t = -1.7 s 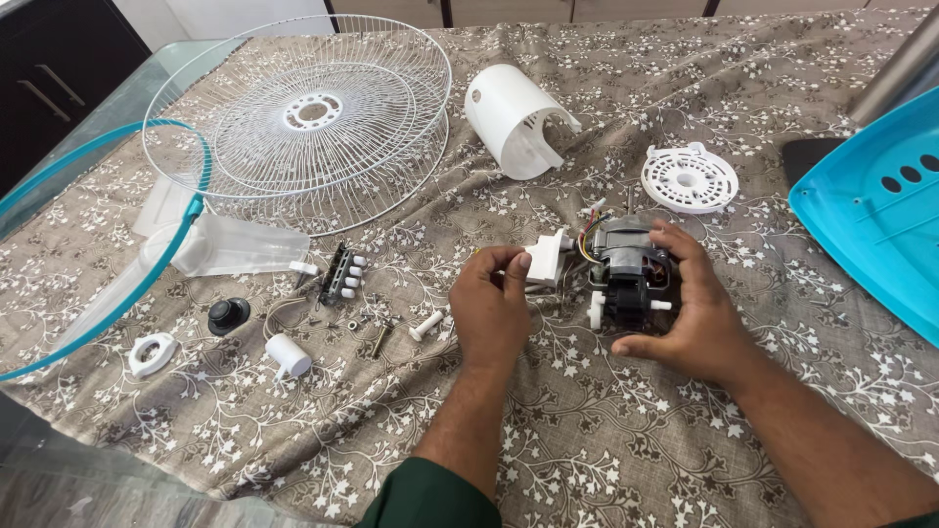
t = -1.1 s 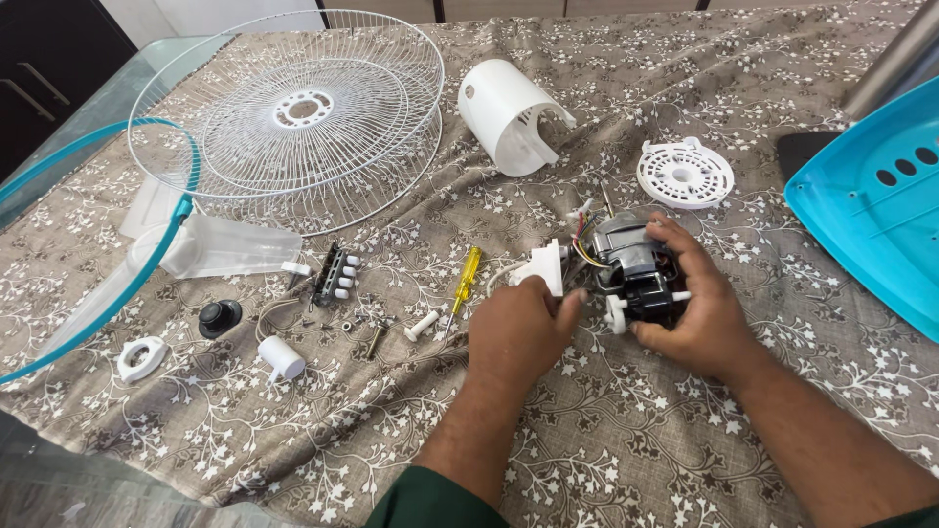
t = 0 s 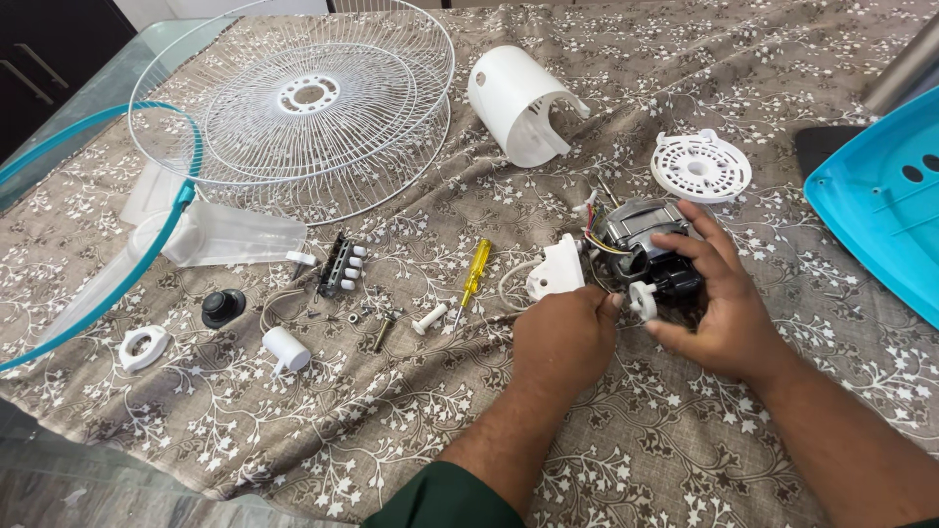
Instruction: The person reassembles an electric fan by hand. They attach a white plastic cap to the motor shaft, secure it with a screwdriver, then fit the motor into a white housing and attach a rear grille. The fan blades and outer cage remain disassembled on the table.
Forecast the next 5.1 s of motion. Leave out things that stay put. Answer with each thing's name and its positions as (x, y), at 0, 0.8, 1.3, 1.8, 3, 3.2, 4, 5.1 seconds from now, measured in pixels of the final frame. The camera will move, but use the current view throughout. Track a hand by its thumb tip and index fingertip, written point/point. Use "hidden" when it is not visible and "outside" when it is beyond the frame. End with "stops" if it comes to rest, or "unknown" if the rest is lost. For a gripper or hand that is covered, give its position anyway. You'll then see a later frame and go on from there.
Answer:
fan motor with white bracket and cord: (650, 252) (664, 249) (671, 248) (632, 264) (615, 258) (613, 257) (616, 271) (622, 270)
left hand: (618, 296)/(602, 315) (640, 300)/(615, 300) (650, 316)/(592, 259) (664, 317)/(584, 234) (595, 295)/(595, 255) (598, 286)/(589, 261) (558, 253)/(552, 229) (636, 325)/(603, 281)
right hand: (649, 329)/(654, 245) (652, 286)/(689, 225) (712, 244)/(720, 226) (659, 266)/(672, 240) (642, 307)/(647, 250) (631, 299)/(637, 276) (621, 322)/(646, 281) (645, 305)/(629, 271)

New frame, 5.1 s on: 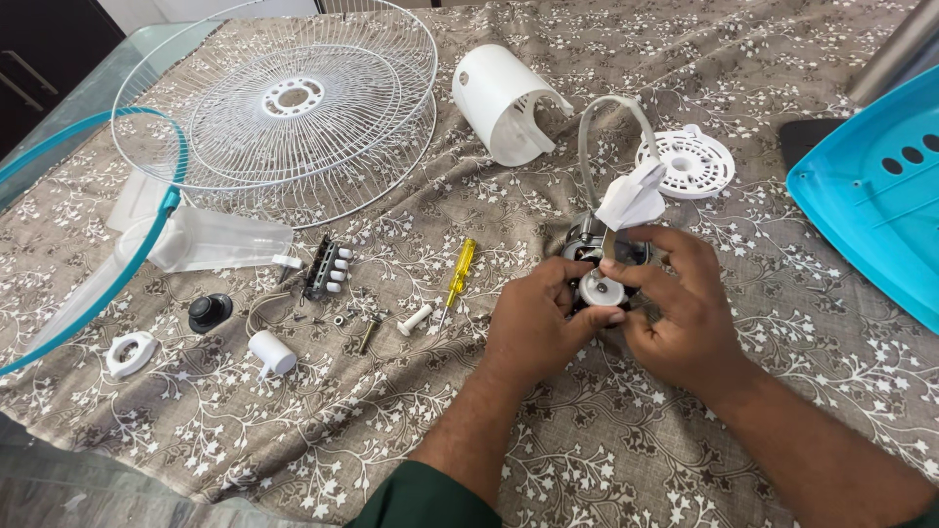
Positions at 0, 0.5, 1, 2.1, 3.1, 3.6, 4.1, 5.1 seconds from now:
left hand: (619, 322)/(587, 278) (613, 311)/(599, 267) (612, 316)/(594, 266) (608, 311)/(586, 271) (585, 273)/(590, 253) (587, 281)/(590, 264) (578, 289)/(603, 239) (587, 282)/(591, 254)
right hand: (628, 303)/(610, 269) (646, 297)/(617, 269) (649, 296)/(614, 269) (617, 310)/(611, 268) (618, 325)/(611, 270) stops

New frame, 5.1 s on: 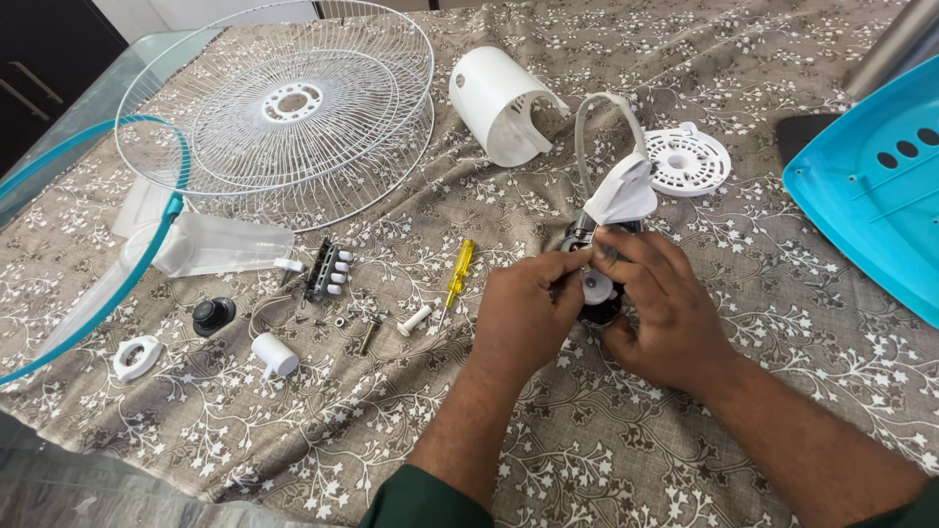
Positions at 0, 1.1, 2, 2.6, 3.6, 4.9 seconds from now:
left hand: (580, 278)/(585, 250) (588, 276)/(583, 259) (615, 310)/(591, 273) (613, 308)/(588, 270) (617, 316)/(585, 247) (611, 327)/(604, 268)
right hand: (613, 315)/(601, 257) (612, 312)/(596, 261) (610, 307)/(601, 263) (611, 311)/(597, 264) (605, 307)/(597, 270) (640, 288)/(635, 260)

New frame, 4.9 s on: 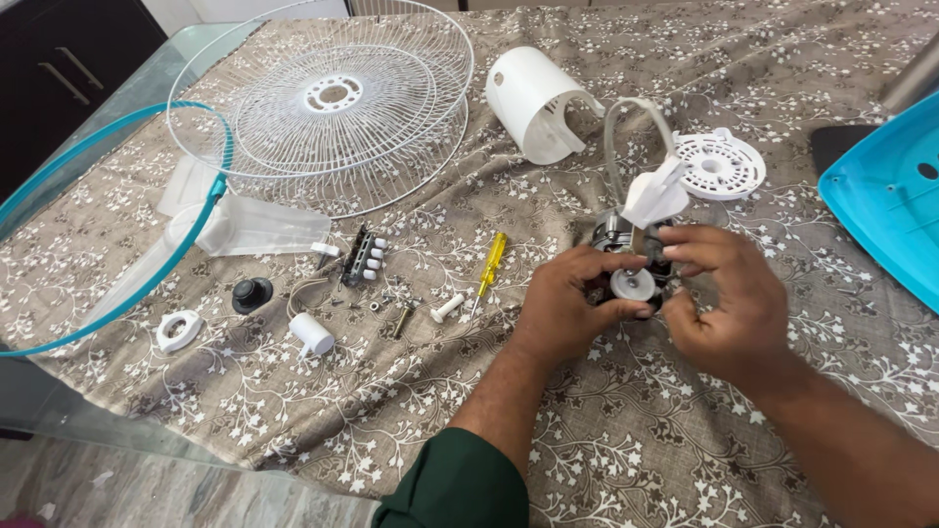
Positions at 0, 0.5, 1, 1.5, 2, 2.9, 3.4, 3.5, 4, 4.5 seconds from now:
yellow screwdriver: (491, 267) (491, 267) (526, 247) (617, 257) (723, 268) (749, 206) (712, 213) (722, 205) (695, 223) (671, 230)
right hand: (679, 283)/(678, 255) (508, 309)/(459, 284) (491, 303)/(491, 302) (464, 289)/(451, 283) (756, 202)/(745, 200) (712, 245)/(833, 147) (650, 247)/(774, 151) (650, 245)/(784, 149) (638, 259)/(739, 173) (669, 239)/(703, 182)

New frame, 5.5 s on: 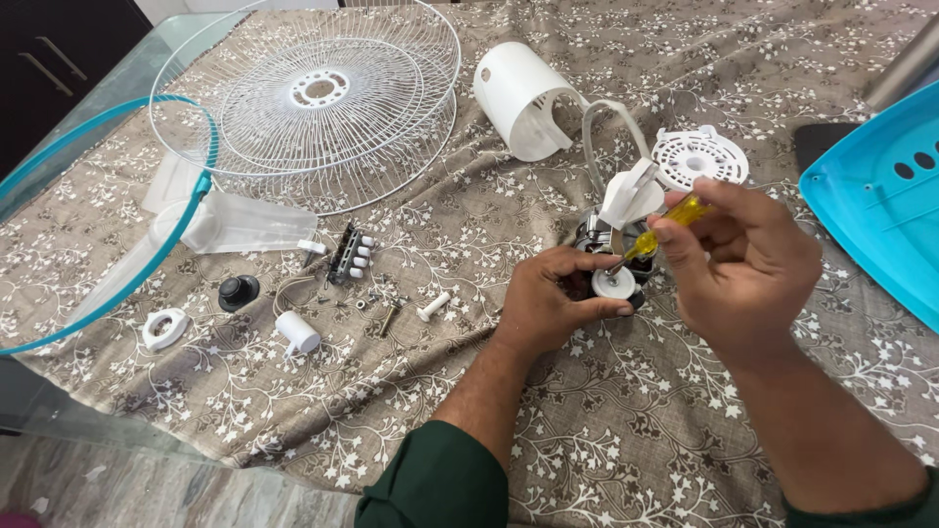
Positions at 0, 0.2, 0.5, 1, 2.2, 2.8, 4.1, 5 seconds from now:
yellow screwdriver: (660, 227) (645, 229) (653, 228) (641, 232) (652, 223) (655, 225) (633, 218) (641, 222)
left hand: (626, 314)/(615, 263) (626, 313)/(616, 265) (625, 314)/(615, 264) (627, 311)/(614, 265) (627, 307)/(585, 247) (631, 311)/(606, 245) (627, 310)/(610, 256) (629, 312)/(612, 252)
right hand: (663, 223)/(694, 182) (652, 236)/(666, 193) (645, 234)/(672, 188) (645, 231)/(660, 194) (617, 231)/(667, 187) (614, 250)/(657, 178) (614, 231)/(632, 179) (626, 229)/(637, 179)

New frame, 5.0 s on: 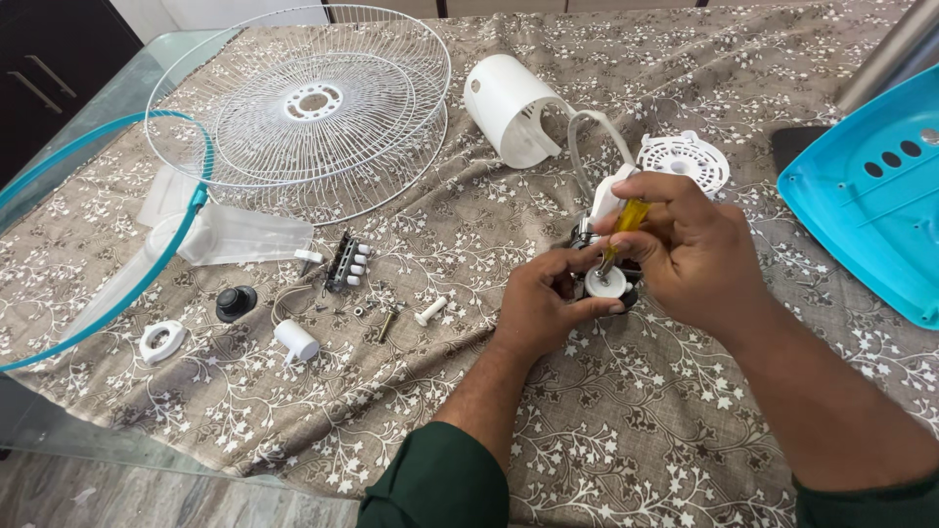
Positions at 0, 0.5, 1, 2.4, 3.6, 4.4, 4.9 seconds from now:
fan motor with white bracket and cord: (603, 264) (594, 265) (609, 257) (640, 232) (631, 238) (608, 251) (604, 233)
yellow screwdriver: (627, 223) (618, 220) (743, 218) hidden (695, 252) hidden hidden
left hand: (620, 311)/(603, 253) (618, 309)/(602, 256) (622, 315)/(600, 251) (619, 298)/(579, 232) (519, 232)/(528, 211) (505, 228)/(487, 195) (611, 282)/(605, 251)
right hand: (613, 230)/(622, 182) (591, 229)/(626, 183) (730, 206)/(755, 183) (677, 256)/(668, 230) (641, 276)/(651, 231) (640, 301)/(627, 271) (657, 259)/(636, 233)

